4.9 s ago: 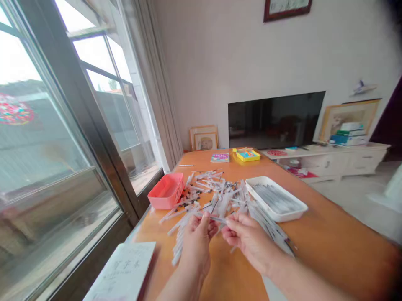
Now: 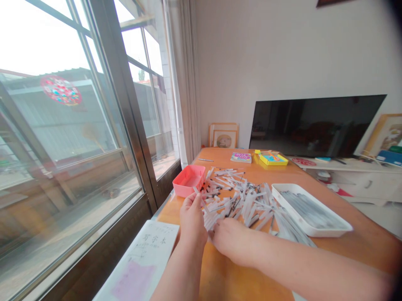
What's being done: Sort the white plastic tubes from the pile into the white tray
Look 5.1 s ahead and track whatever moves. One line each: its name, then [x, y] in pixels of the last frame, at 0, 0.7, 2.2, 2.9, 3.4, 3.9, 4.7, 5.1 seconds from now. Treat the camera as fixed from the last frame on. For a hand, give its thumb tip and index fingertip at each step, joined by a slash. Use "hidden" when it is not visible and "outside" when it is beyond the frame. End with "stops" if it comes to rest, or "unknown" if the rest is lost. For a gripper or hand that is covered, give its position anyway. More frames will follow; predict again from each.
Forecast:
translucent white pen tube: [197, 192] [192, 203] [248, 210] [239, 204] [235, 202] [238, 204] [246, 210] [246, 211]
left hand: [201, 194]/[202, 196] [210, 196]/[210, 199] [252, 217]/[250, 220] [243, 208]/[243, 213] [240, 206]/[237, 212] [240, 208]/[240, 211] [247, 215]/[246, 218] [248, 216]/[248, 219]

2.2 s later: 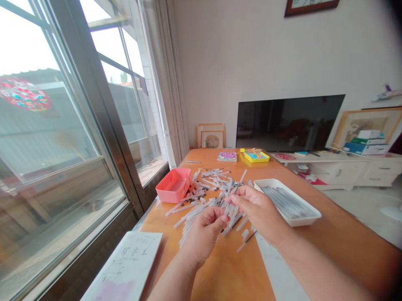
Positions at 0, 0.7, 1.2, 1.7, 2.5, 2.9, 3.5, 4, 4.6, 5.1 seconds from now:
translucent white pen tube: [227, 210] [219, 205] [214, 203] [218, 205] [225, 210] [226, 211] [228, 216] stops
left hand: [229, 216]/[229, 220] [221, 209]/[222, 213] [218, 207]/[217, 213] [219, 209]/[220, 212] [226, 215]/[226, 218] [227, 216]/[228, 219] [230, 219]/[230, 223] [231, 219]/[230, 224] [230, 221]/[230, 225] [228, 221]/[229, 225]
right hand: [232, 195]/[231, 198] [233, 211]/[231, 213] [224, 227]/[225, 230] [230, 202]/[232, 201] [232, 202]/[232, 204] [231, 204]/[232, 207] [230, 206]/[241, 216] stops

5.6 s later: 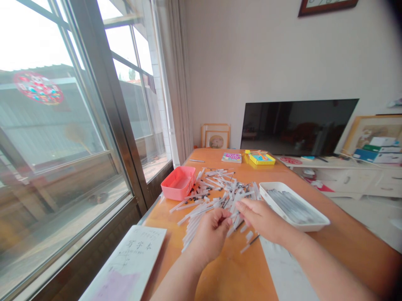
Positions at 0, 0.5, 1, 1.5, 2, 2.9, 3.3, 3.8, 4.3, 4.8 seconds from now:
translucent white pen tube: [234, 217] [234, 215] [234, 213] [217, 203] [207, 202] [203, 201] [206, 204] [210, 207] [213, 208] [225, 212]
left hand: [234, 221]/[234, 226] [231, 219]/[236, 225] [231, 224]/[231, 233] [222, 207]/[222, 213] [213, 202]/[211, 206] [207, 198]/[206, 204] [211, 200]/[209, 206] [210, 202]/[209, 209] [212, 204]/[211, 209] [222, 206]/[223, 213]
right hand: [237, 204]/[247, 220] [237, 204]/[250, 216] [238, 202]/[250, 215] [257, 226]/[256, 230] [253, 234]/[250, 235] [228, 225]/[227, 226] [227, 220]/[225, 222] [227, 216]/[225, 222] [228, 216]/[226, 222] [231, 216]/[234, 225]

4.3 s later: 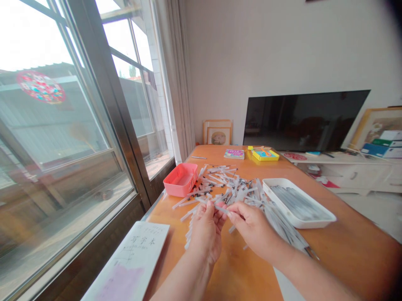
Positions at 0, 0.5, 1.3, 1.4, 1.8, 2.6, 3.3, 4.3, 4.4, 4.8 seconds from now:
translucent white pen tube: [215, 205] [228, 208] [288, 192] [287, 192] hidden hidden hidden hidden hidden hidden
thin black ink refill: hidden hidden [262, 239] [262, 239] [262, 239] [262, 239] [262, 239] [235, 243] [233, 230] [256, 184]
left hand: [214, 201]/[213, 206] [225, 203]/[225, 209] [214, 197]/[211, 200] [214, 197]/[210, 200] [214, 197]/[211, 200] [228, 206]/[224, 210] [227, 211]/[224, 206] [221, 209]/[217, 204] [221, 208]/[218, 203] [231, 215]/[232, 211]
right hand: [231, 213]/[228, 218] [234, 212]/[236, 221] [293, 203]/[296, 205] [294, 203]/[296, 204] [267, 211]/[264, 211] [257, 221]/[249, 220] [261, 229]/[250, 228] [249, 243]/[240, 243] [245, 233]/[240, 235] [257, 179]/[258, 179]

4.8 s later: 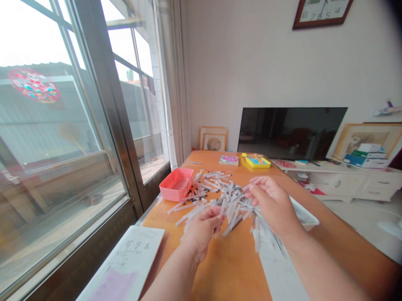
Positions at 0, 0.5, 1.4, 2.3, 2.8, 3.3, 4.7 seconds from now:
translucent white pen tube: [221, 216] [228, 215] [231, 218] [205, 203] [201, 203] [193, 201] [224, 210]
thin black ink refill: [247, 188] [252, 189] [243, 197] hidden hidden hidden hidden
left hand: [226, 218]/[226, 215] [231, 222]/[233, 219] [234, 225]/[233, 220] [210, 212]/[210, 207] [205, 210]/[205, 205] [198, 208]/[197, 204] [225, 215]/[226, 218]
right hand: [250, 184]/[251, 184] [254, 184]/[255, 183] [244, 195]/[241, 186] [243, 202]/[239, 202] [238, 204]/[234, 204] [223, 197]/[221, 199] [236, 201]/[235, 204]

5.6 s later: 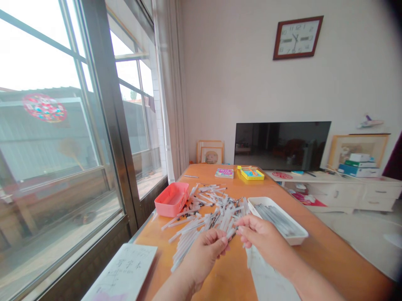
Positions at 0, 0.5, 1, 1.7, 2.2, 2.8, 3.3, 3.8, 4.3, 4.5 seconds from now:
left hand: [231, 238]/[231, 244] [232, 241]/[233, 248] [232, 244]/[232, 252] [231, 244]/[231, 249] [230, 244]/[231, 249] [228, 241]/[230, 246] [226, 242]/[230, 244] [215, 223]/[224, 237] [214, 223]/[223, 228] [212, 222]/[221, 231]
right hand: [239, 228]/[236, 228] [240, 233]/[237, 235] [241, 235]/[237, 237] [236, 230]/[244, 246] [236, 229]/[244, 245] [236, 228]/[242, 245] [233, 230]/[240, 247] [237, 228]/[242, 244] [236, 225]/[237, 245] [230, 230]/[234, 251]

